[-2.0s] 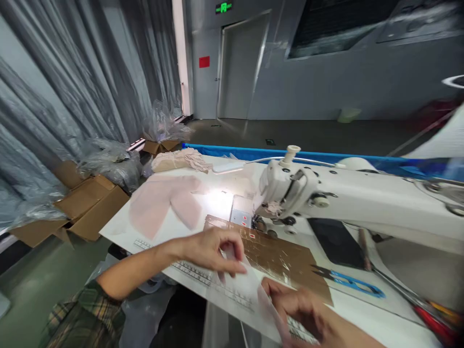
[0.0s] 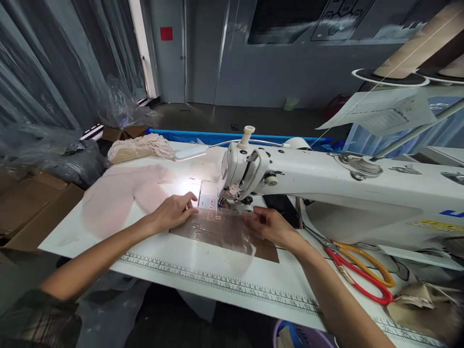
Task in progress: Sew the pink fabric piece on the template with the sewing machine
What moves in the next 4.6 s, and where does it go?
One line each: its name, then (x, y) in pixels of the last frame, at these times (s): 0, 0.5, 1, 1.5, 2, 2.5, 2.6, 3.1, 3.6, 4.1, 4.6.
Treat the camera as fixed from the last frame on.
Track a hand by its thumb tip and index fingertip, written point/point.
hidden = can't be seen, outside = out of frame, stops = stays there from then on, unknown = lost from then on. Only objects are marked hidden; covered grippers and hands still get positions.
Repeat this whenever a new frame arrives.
sheer pink fabric piece: (221, 230) (210, 231) (203, 228) (204, 227) (204, 220) (203, 222) (204, 223) stops
left hand: (196, 210)/(196, 204) (203, 203)/(202, 220) (190, 210)/(190, 202) (203, 246)/(202, 249) (189, 226)/(195, 228) (202, 249)/(201, 251) (200, 245)/(203, 247) (200, 240)/(209, 241) (203, 257)/(209, 259) (200, 256)/(199, 260) (200, 256)/(199, 260)
right hand: (242, 218)/(248, 226) (216, 220)/(217, 223) (228, 223)/(218, 221) (225, 234)/(212, 223) (225, 222)/(215, 211) (225, 223)/(213, 214) (226, 222)/(214, 212) (226, 227)/(215, 217) (229, 229)/(216, 219) stops

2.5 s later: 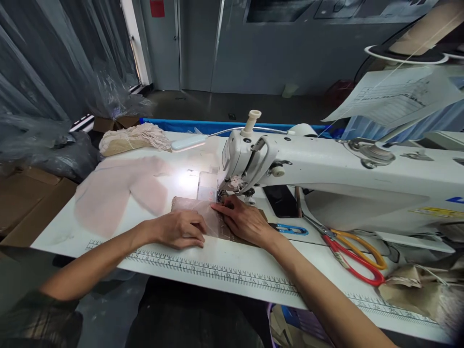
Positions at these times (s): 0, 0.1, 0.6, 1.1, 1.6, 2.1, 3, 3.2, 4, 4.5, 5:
sheer pink fabric piece: (203, 215) (204, 215) (205, 217) (204, 218) (203, 218) (203, 219) (212, 216) (212, 217) (207, 217) stops
left hand: (203, 242)/(201, 244) (201, 238)/(203, 240) (201, 234)/(209, 234) (204, 250)/(210, 251) (200, 249)/(200, 253) (201, 249)/(199, 253) (211, 210)/(213, 208) (213, 215)/(215, 208) (212, 210)/(216, 197) stops
right hand: (225, 215)/(212, 206) (226, 214)/(213, 204) (226, 218)/(215, 209) (229, 220)/(215, 211) (230, 221)/(215, 212) (230, 222)/(215, 214) (231, 227)/(214, 223) (231, 227)/(215, 223) (228, 222)/(215, 213) stops

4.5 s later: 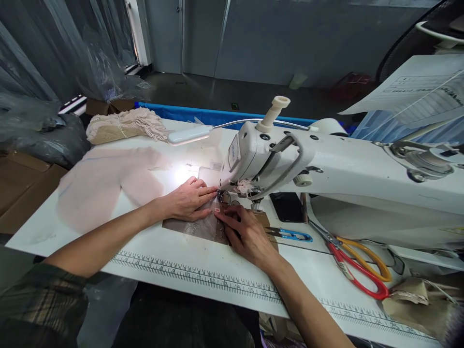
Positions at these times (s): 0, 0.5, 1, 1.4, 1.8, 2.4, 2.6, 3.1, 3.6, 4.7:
sheer pink fabric piece: (205, 217) (203, 219) (210, 216) (210, 213) (211, 198) (211, 214) (210, 214) (209, 214) (208, 216) (212, 216)
left hand: (211, 211)/(216, 196) (215, 211)/(215, 197) (212, 218)/(210, 212) (213, 213)/(215, 203) (214, 208)/(215, 197) (213, 237)/(212, 235) (208, 231)/(212, 234) (201, 225)/(207, 229) (207, 231)/(203, 234) (207, 234)/(206, 239)
right hand: (227, 224)/(214, 214) (228, 224)/(214, 214) (228, 224)/(214, 213) (227, 222)/(216, 208) (233, 218)/(223, 203) (239, 204)/(233, 205) (239, 208)/(232, 207) (231, 214)/(220, 203) (229, 216)/(216, 205) (228, 223)/(215, 219)

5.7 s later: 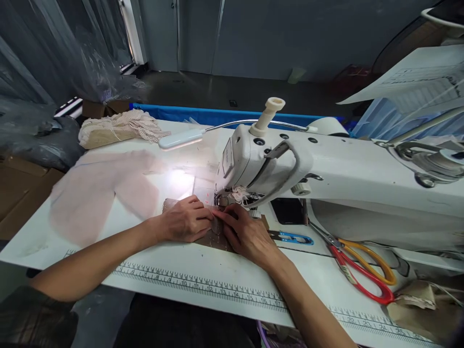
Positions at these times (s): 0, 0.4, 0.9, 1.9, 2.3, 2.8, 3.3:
sheer pink fabric piece: (209, 212) (207, 209) (209, 214) (208, 206) (207, 202) (206, 193) (204, 186)
left hand: (210, 223)/(204, 226) (211, 221)/(208, 224) (210, 224)/(207, 225) (208, 227)/(206, 221) (206, 227)/(210, 214) (208, 225)/(211, 206) (209, 224)/(213, 200)
right hand: (225, 223)/(213, 211) (231, 218)/(217, 206) (228, 222)/(214, 212) (226, 222)/(214, 208) (226, 222)/(215, 209) (226, 220)/(215, 207) (239, 204)/(237, 215)

